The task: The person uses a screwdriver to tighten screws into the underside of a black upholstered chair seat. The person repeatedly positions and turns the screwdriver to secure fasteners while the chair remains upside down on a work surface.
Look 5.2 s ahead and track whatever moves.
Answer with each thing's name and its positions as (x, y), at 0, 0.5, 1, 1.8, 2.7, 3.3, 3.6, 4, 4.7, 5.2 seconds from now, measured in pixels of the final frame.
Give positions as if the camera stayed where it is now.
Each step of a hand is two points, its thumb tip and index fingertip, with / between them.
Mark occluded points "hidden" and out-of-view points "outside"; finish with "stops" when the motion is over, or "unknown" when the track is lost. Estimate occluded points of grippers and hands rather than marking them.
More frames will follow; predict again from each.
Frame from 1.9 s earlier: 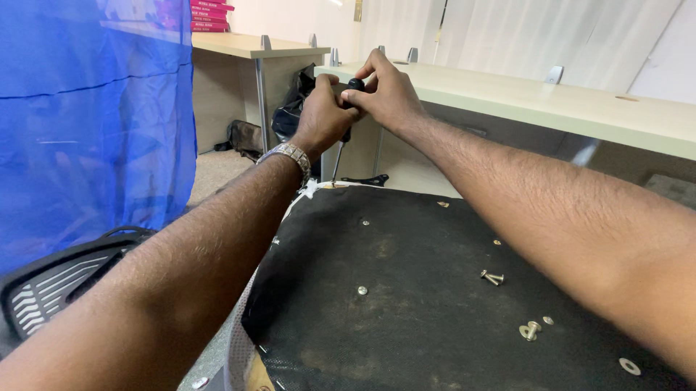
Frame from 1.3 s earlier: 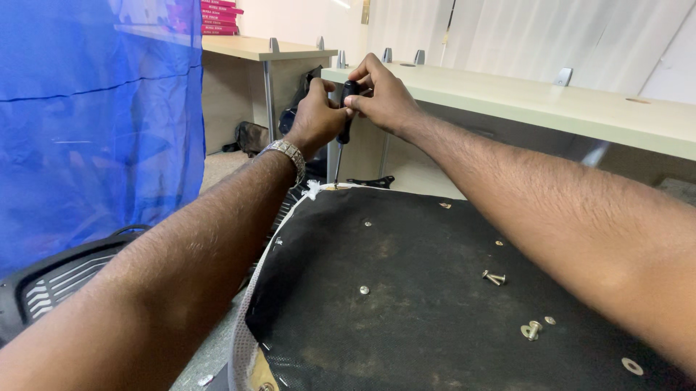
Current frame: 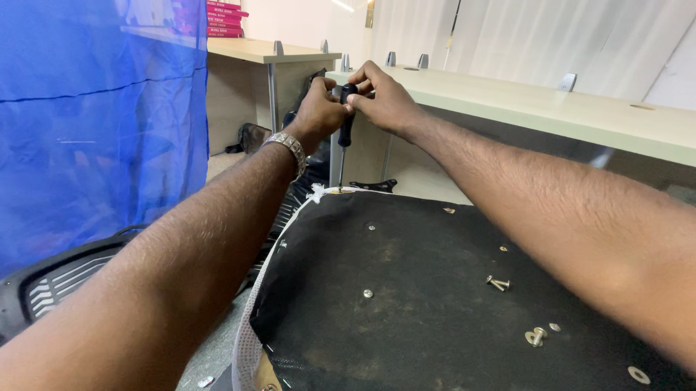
left hand: (353, 106)/(334, 84) (348, 102)/(342, 92) (368, 112)/(346, 72) (352, 108)/(345, 93) (360, 111)/(349, 106) (362, 117)/(341, 114) (360, 133)/(354, 129) (369, 136)/(344, 130) (364, 129)/(356, 132) (355, 131)/(358, 137)

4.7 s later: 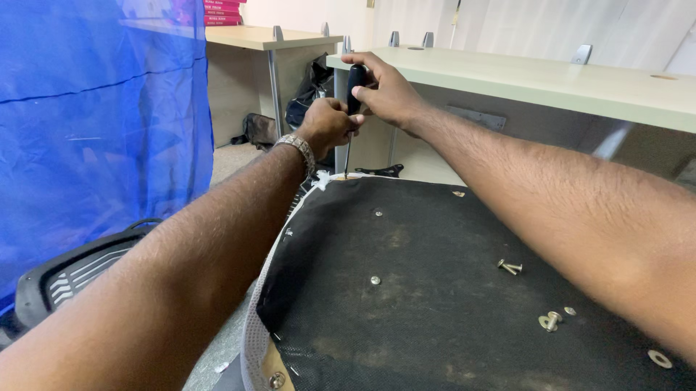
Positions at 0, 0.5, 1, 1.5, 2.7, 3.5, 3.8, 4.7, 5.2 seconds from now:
black-handled screwdriver: (352, 110) (350, 111) (355, 118) (348, 119) (351, 121) (350, 122) (357, 124) (349, 119) (351, 118)
left hand: (364, 116)/(356, 120) (355, 119)/(359, 124) (371, 103)/(344, 78) (355, 95)/(341, 78) (357, 97)/(331, 80) (356, 99)/(345, 89) (373, 103)/(346, 81) (351, 106)/(339, 95) (350, 106)/(346, 98)
right hand: (356, 91)/(345, 58) (357, 86)/(350, 65) (353, 91)/(367, 71) (356, 87)/(348, 62) (346, 86)/(351, 63) (354, 89)/(356, 68) (350, 88)/(368, 66) (352, 93)/(352, 67) (352, 87)/(356, 63)

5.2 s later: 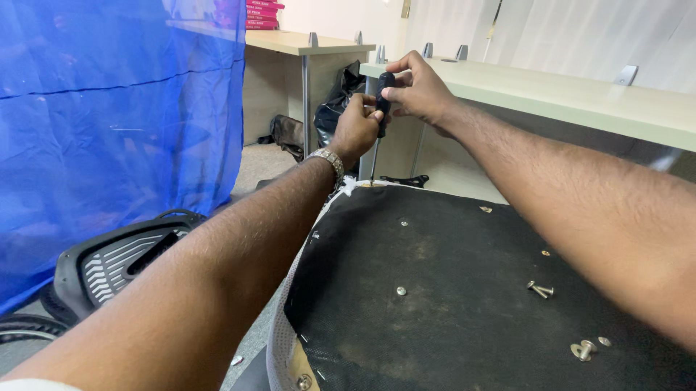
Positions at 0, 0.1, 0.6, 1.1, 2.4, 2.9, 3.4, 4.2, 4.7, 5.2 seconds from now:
black-handled screwdriver: (382, 124) (381, 117) (377, 118) (368, 127) (384, 132) (392, 122) (391, 122) (379, 121) (372, 123) (366, 120)
left hand: (382, 113)/(378, 104) (380, 114)/(376, 105) (388, 104)/(372, 83) (374, 100)/(357, 95) (395, 109)/(377, 89) (400, 105)/(386, 91) (394, 106)/(387, 102) (393, 108)/(376, 99) (383, 107)/(383, 110) (376, 129)/(364, 126)
right hand: (386, 93)/(391, 71) (386, 91)/(393, 70) (374, 89)/(392, 66) (366, 96)/(375, 70) (379, 94)/(399, 80) (398, 92)/(398, 70) (397, 92)/(403, 73) (386, 92)/(381, 62) (379, 93)/(377, 67) (363, 97)/(378, 75)

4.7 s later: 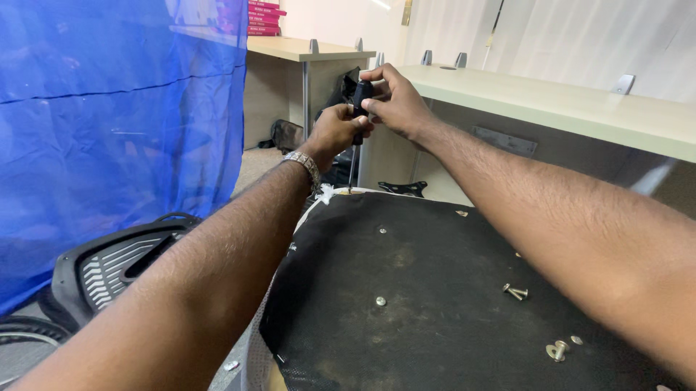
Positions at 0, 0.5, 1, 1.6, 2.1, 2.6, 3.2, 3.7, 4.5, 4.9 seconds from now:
black-handled screwdriver: (358, 131) (352, 129) (354, 122) (359, 131) (374, 131) (365, 117) (362, 122) (354, 128) (356, 122) (358, 130)
left hand: (369, 116)/(370, 118) (362, 138)/(351, 134) (364, 121)/(343, 107) (364, 122)/(362, 117) (376, 119)/(380, 116) (381, 114)/(362, 104) (374, 126)/(362, 119) (361, 127)/(359, 122) (368, 127)/(349, 111) (367, 126)/(355, 114)
right hand: (364, 102)/(362, 77) (349, 106)/(364, 84) (348, 101)/(368, 82) (369, 104)/(363, 81) (380, 101)/(372, 78) (361, 100)/(360, 76) (360, 106)/(368, 78) (360, 103)/(360, 81) (348, 106)/(367, 80) (362, 108)/(365, 78)

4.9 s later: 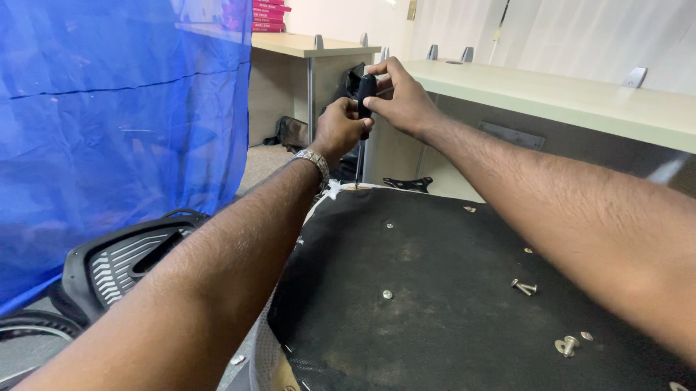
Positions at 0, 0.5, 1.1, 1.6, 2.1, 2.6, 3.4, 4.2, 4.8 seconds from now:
black-handled screwdriver: (364, 125) (374, 127) (380, 119) (374, 121) (376, 125) (365, 125) (354, 124) (367, 122) (375, 122)
left hand: (373, 121)/(361, 108) (377, 122)/(380, 117) (390, 122)/(376, 109) (380, 126)/(369, 113) (379, 125)/(382, 118) (365, 122)/(370, 121) (370, 135)/(349, 131) (376, 130)/(363, 125) (390, 127)/(364, 121)
right hand: (368, 102)/(371, 72) (381, 101)/(377, 75) (375, 99)/(393, 74) (380, 103)/(379, 70) (383, 102)/(375, 71) (369, 100)/(371, 71) (353, 104)/(354, 75) (377, 103)/(367, 74) (365, 100)/(369, 78)

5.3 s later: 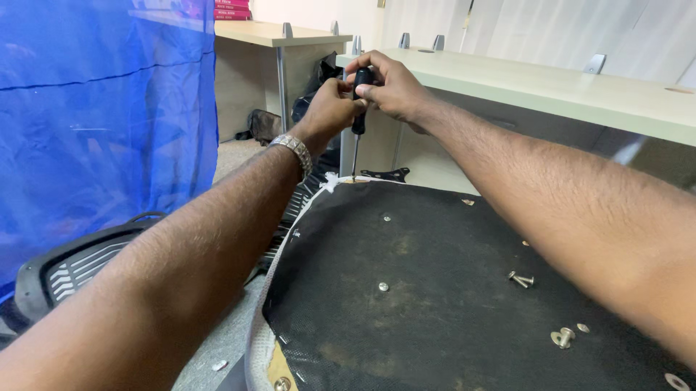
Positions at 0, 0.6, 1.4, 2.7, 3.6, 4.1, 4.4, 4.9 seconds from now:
black-handled screwdriver: (359, 121) (358, 120) (341, 123) (357, 117) (360, 111) (360, 112) (359, 114) (346, 114)
left hand: (365, 103)/(352, 90) (373, 107)/(355, 93) (349, 141)/(339, 135) (358, 124)/(350, 109) (373, 124)/(350, 127) (370, 125)/(352, 124) (369, 126)/(348, 119) (358, 124)/(351, 119)
right hand: (361, 89)/(351, 72) (358, 86)/(358, 62) (350, 87)/(337, 71) (367, 80)/(362, 66) (361, 83)/(367, 64) (360, 80)/(363, 63) (360, 82)/(364, 63) (357, 82)/(344, 62)

